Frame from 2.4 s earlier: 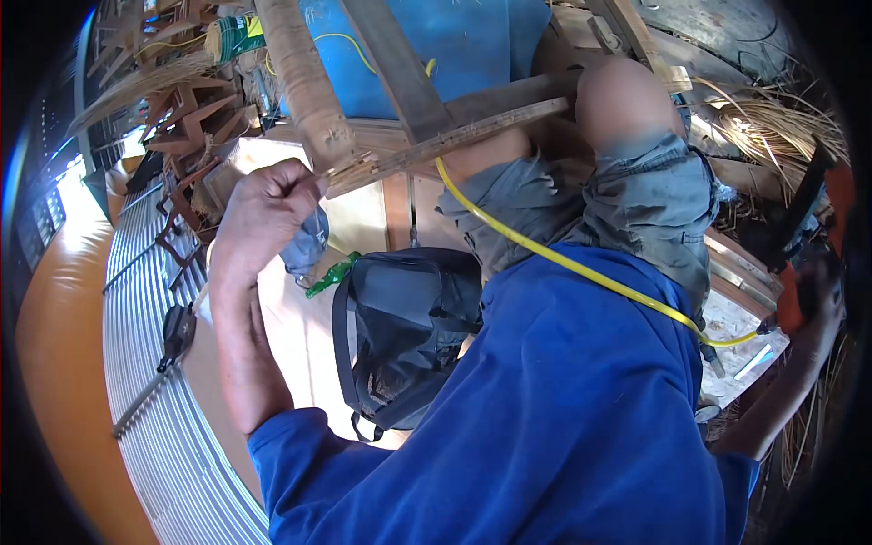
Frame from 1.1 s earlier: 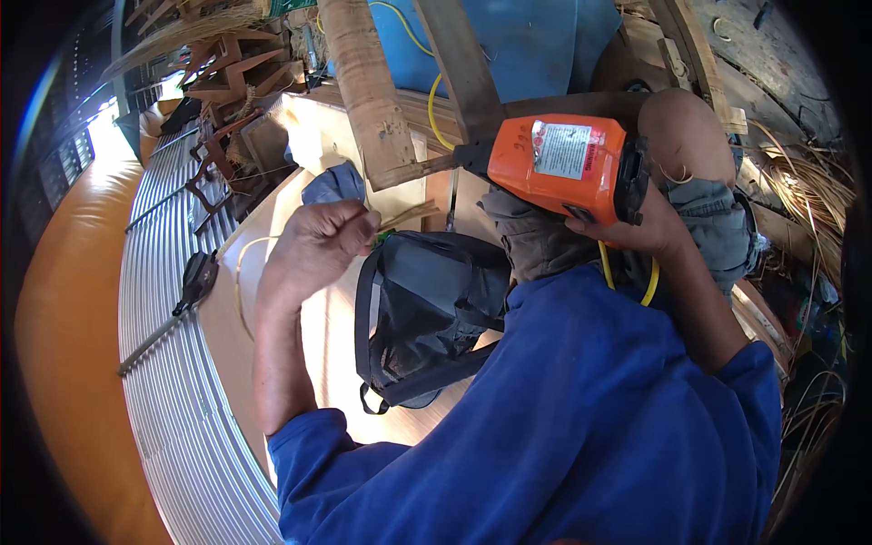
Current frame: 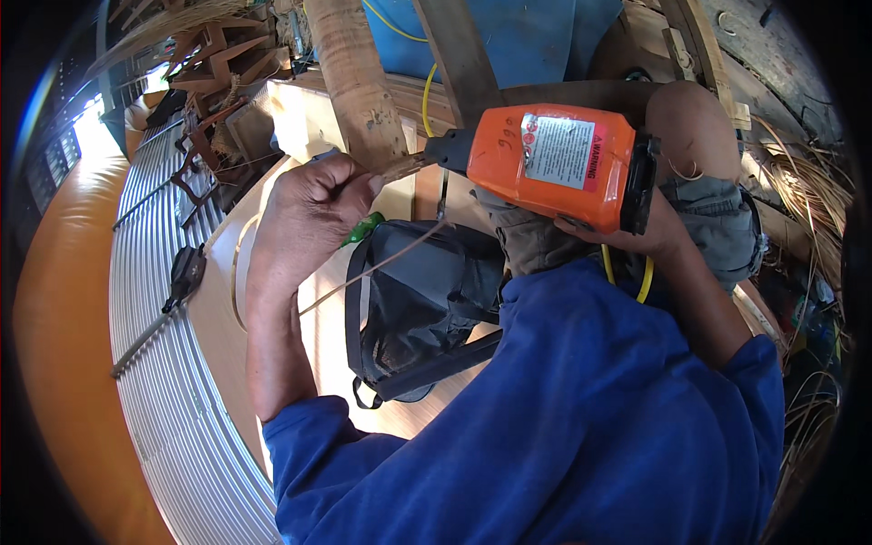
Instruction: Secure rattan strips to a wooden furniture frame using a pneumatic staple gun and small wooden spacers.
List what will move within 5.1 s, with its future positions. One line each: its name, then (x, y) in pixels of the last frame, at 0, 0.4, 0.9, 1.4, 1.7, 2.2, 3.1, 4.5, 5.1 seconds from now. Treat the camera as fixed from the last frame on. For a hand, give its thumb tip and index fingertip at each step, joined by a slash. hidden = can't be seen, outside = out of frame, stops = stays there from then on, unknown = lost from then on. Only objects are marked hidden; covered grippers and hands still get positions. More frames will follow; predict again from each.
orange pneumatic staple gun: (548, 166) (541, 167) (533, 169) (525, 167) (522, 170) (520, 175) (527, 157) (688, 225) (685, 216)
thin looped rattan strip: (240, 245) (247, 239) (245, 242) (243, 242) (244, 240) (244, 240) (217, 244) (493, 338) (496, 401)
yellow air hose: (609, 270) (610, 268) (606, 267) (606, 265) (604, 263) (602, 264) (608, 258) (538, 229) (431, 335)
left hand: (372, 183)/(363, 194) (371, 180)/(361, 190) (375, 179)/(358, 194) (375, 178)/(358, 192) (373, 180)/(357, 194) (375, 181)/(356, 193) (373, 184)/(356, 198) (487, 330)/(492, 338) (415, 292)/(451, 289)
right hand: (564, 230)/(558, 166) (559, 235)/(552, 164) (555, 236)/(547, 172) (553, 238)/(541, 168) (552, 240)/(540, 167) (551, 243)/(536, 177) (554, 228)/(540, 154) (692, 243)/(650, 226) (696, 228)/(643, 215)

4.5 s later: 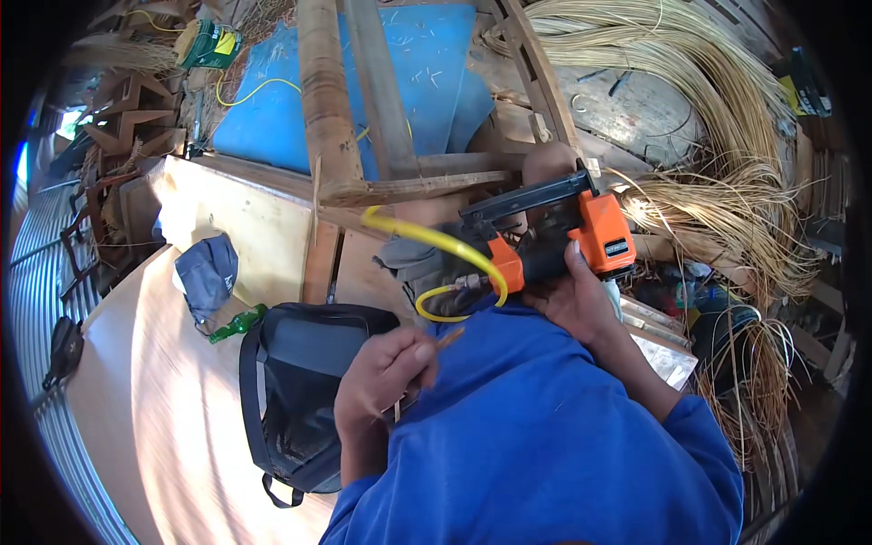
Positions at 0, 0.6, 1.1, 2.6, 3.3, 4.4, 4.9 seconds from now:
thin looped rattan strip: (439, 343) (459, 407) (459, 407) (458, 269) (451, 263) (335, 389) (323, 396)
yellow air hose: (456, 248) (393, 329) (322, 346) stops
left hand: (429, 344)/(430, 358) (357, 311)/(386, 312) (278, 350)/(289, 355) (435, 265)/(442, 275) (445, 273)/(446, 268) (443, 275)/(443, 267) (430, 286)/(425, 275)
right hand: (573, 241)/(536, 246) (573, 231)/(527, 243) (574, 251)/(543, 268) (473, 237)/(462, 234) (465, 231)/(470, 237) (465, 233)/(458, 236) (471, 237)/(460, 241)

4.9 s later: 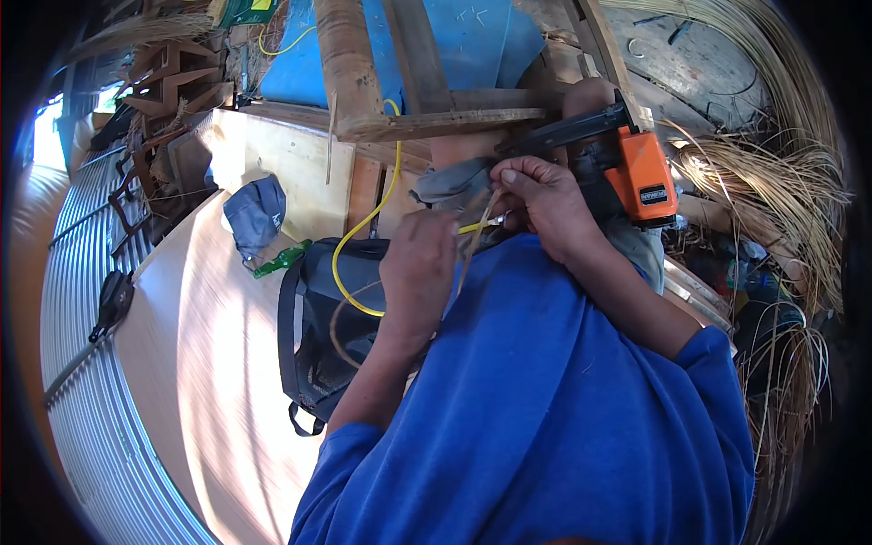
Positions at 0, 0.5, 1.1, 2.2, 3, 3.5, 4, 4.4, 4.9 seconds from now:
orange pneumatic staple gun: (616, 170) (616, 170) (616, 170) (610, 178) (672, 104) (531, 128) (496, 138) (488, 127) (472, 141)
thin looped rattan strip: (335, 327) (363, 306) (365, 297) (402, 267) (215, 368) (173, 194) (126, 154) (121, 124) (126, 151)
yellow air hose: (337, 272) (337, 272) (337, 272) (339, 264) (389, 286) (461, 213) (450, 214) (448, 208) (442, 216)
left hand: (453, 223)/(450, 212) (470, 218)/(472, 216) (483, 223)/(478, 211) (530, 215)/(533, 220) (357, 259)/(353, 253) (352, 138)/(346, 148) (338, 143)/(326, 158) (338, 132)/(324, 147) (343, 131)/(330, 143)
right hand: (502, 176)/(491, 179) (496, 177)/(490, 177) (505, 178)/(500, 172) (607, 219)/(584, 207) (643, 158)/(649, 123) (548, 175)/(534, 144) (519, 184)/(507, 137) (507, 173)/(502, 124) (497, 192)/(485, 138)

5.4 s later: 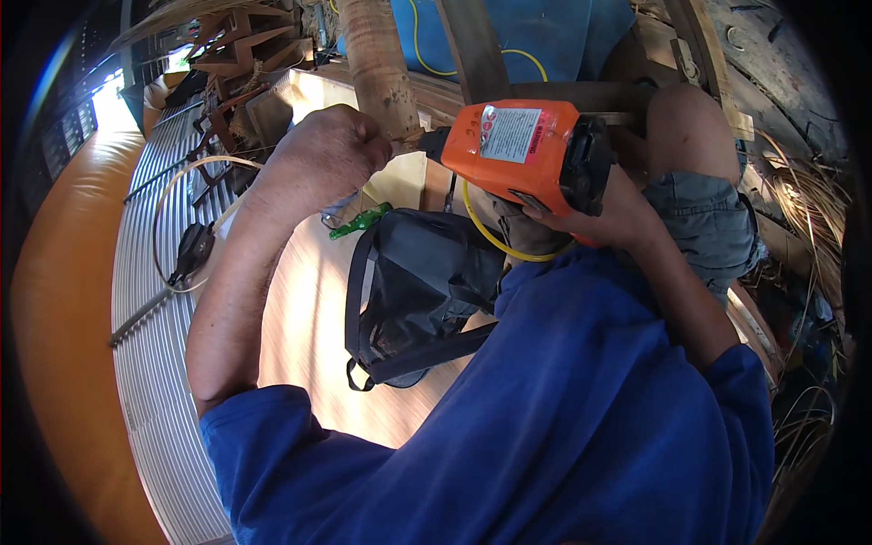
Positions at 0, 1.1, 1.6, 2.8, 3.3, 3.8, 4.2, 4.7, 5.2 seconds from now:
orange pneumatic staple gun: (518, 154) (511, 160) (558, 140) (546, 141) (553, 124) (531, 133) (524, 139) (525, 139) (671, 91)
thin looped rattan strip: (166, 191) (151, 160) (149, 156) (153, 155) (148, 139) (153, 156) (156, 157) (154, 149) (134, 155)
yellow air hose: (486, 237) (498, 228) (504, 223) (509, 224) (515, 219) (512, 219) stops
right hand: (533, 220)/(530, 154) (525, 223)/(521, 176) (556, 203)/(554, 144) (550, 204)/(547, 138) (561, 187)/(555, 133) (546, 200)/(534, 148) (541, 206)/(527, 152) (539, 208)/(527, 143) (671, 135)/(631, 96)

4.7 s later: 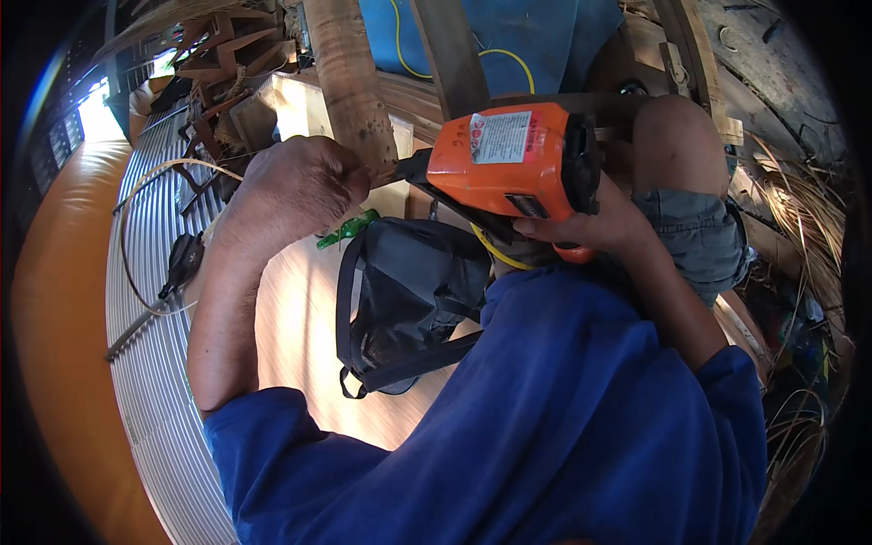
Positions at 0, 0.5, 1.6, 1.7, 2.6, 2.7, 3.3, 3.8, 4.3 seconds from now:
orange pneumatic staple gun: (504, 165) (661, 118) (509, 178) (502, 174) (519, 137) (509, 143) (496, 163) (492, 159) (549, 132)
thin looped rattan strip: (134, 193) (115, 203) (139, 205) (149, 219) (169, 208) (169, 207) (174, 207) (175, 204) (152, 265)
yellow air hose: (493, 251) (486, 253) (480, 245) (478, 241) (503, 232) (503, 233) (506, 241) (512, 242) (480, 259)
left hand: (360, 185)/(349, 184) (356, 171)/(338, 186) (348, 208)/(340, 197) (350, 208)/(342, 199) (350, 190)/(349, 185) (350, 190)/(348, 188) (353, 186)/(346, 192) (352, 187)/(348, 188) (367, 185)/(360, 186)
right hand: (518, 238)/(507, 166) (657, 168)/(617, 119) (524, 247)/(514, 178) (518, 243)/(509, 176) (532, 215)/(516, 140) (528, 221)/(512, 149) (522, 236)/(504, 179) (517, 237)/(501, 176) (557, 192)/(545, 156)

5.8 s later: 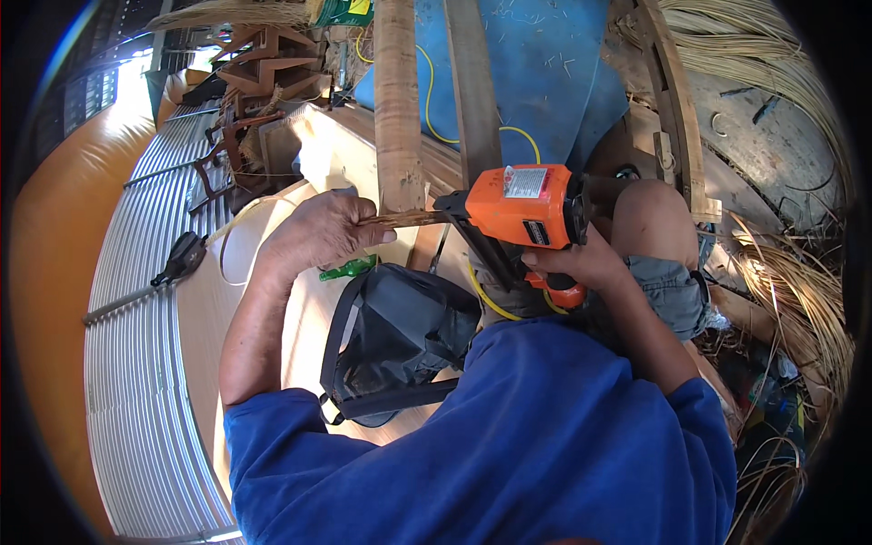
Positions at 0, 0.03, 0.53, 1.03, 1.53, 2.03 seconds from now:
orange pneumatic staple gun: (518, 213) (518, 213) (517, 211) (513, 211) (533, 193) (534, 195)
thin looped rattan strip: (228, 234) (227, 233) (232, 224) (233, 225) (244, 211) (211, 193)
left hand: (391, 237)/(369, 235) (391, 237)/(369, 237) (392, 234)/(368, 242) (390, 234)/(364, 243) (387, 230)/(360, 240) (388, 216)/(364, 217)
right hand: (525, 260)/(523, 228) (524, 260)/(522, 227) (524, 262)/(517, 217) (522, 265)/(514, 217) (534, 252)/(527, 216) (535, 253)/(529, 207)

